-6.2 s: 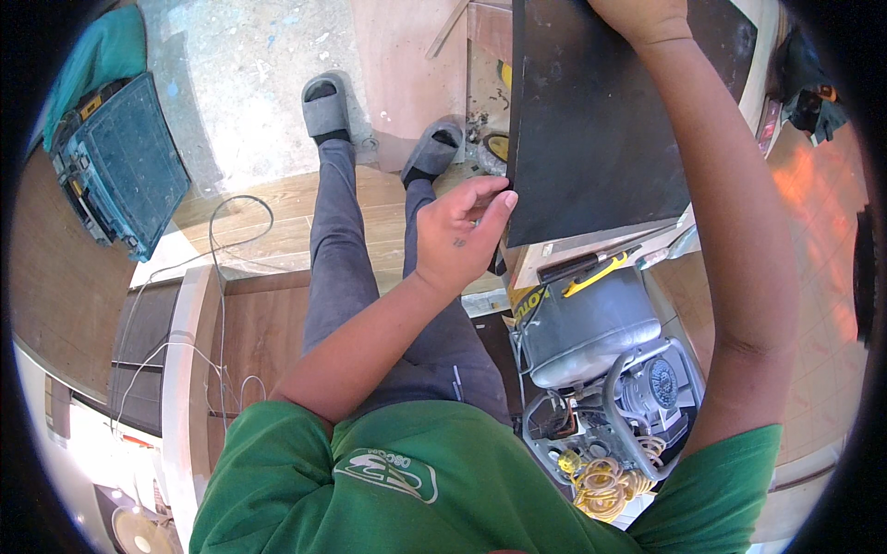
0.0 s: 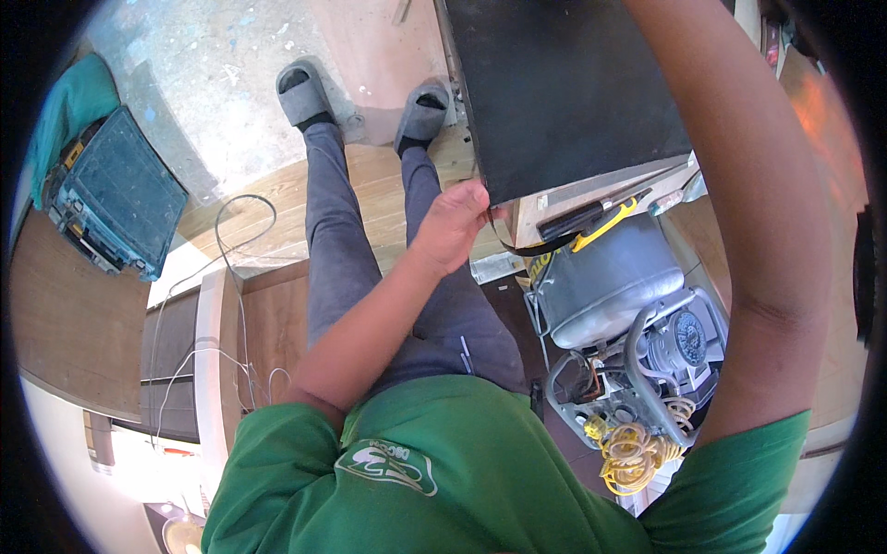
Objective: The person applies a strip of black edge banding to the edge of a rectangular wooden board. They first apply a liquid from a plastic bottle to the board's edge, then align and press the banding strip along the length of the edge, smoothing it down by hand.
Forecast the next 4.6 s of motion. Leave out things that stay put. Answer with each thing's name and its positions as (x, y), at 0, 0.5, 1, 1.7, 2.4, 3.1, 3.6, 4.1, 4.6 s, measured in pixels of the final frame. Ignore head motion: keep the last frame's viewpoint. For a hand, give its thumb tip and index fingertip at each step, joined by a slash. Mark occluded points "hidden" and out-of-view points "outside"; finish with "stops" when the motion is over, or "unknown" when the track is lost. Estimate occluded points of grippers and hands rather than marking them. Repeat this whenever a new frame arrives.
black rectangular board: hidden hidden (567, 47) (567, 3) outside outside outside outside outside
black edge banding strip: (468, 125) (472, 117) (479, 98) (457, 54) (452, 45) (441, 16) (442, 20) (435, 13) (443, 20)
left hand: (481, 189)/(499, 178) (481, 165)/(483, 144) (491, 126)/(484, 106) (521, 24)/outside outside outside outside unknown

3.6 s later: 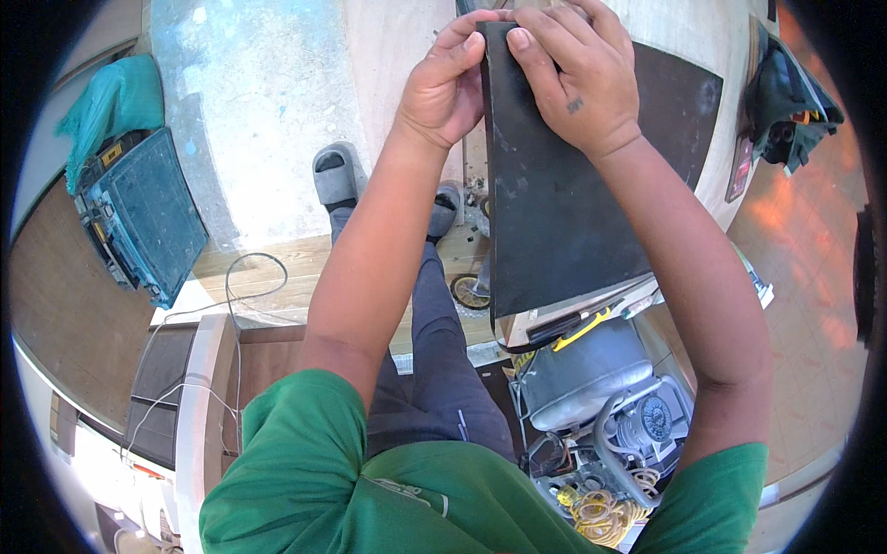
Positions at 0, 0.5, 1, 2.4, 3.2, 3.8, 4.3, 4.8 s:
black rectangular board: (585, 186) (590, 183) (592, 183) (586, 182) (595, 178) (601, 167) (600, 168) (604, 158)
black edge banding strip: (491, 197) (490, 196) (492, 196) (491, 207) (500, 219) stops
left hand: (466, 37)/(486, 14) (480, 31)/(496, 15) (479, 27)/(513, 45) (500, 65)/(486, 72) (486, 66)/(468, 68) (373, 199)/(359, 210) (323, 334)/(328, 320) (271, 228)/(250, 235)
right hand: (522, 32)/(521, 11) (522, 37)/(518, 14) (522, 37)/(522, 17) (522, 38)/(527, 21) (510, 46)/(516, 25) (506, 49)/(513, 18) (496, 48)/(509, 16) (465, 53)/(477, 17)

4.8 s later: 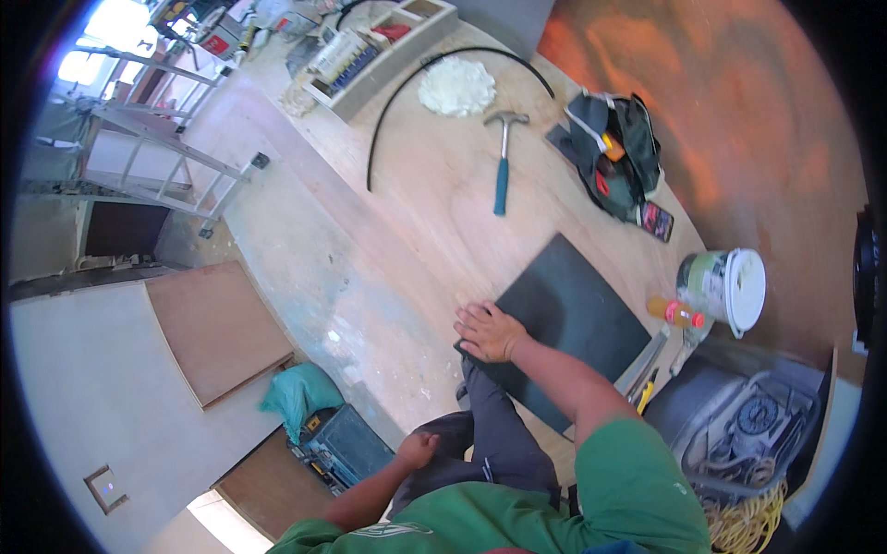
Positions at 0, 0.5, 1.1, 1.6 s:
left hand: (438, 437)/(429, 443) (405, 389)/(400, 394) (437, 325)/(430, 328) (525, 301)/(511, 314)
right hand: (463, 345)/(458, 324) (446, 343)/(444, 315) (453, 355)/(456, 356) (521, 363)/(519, 347)

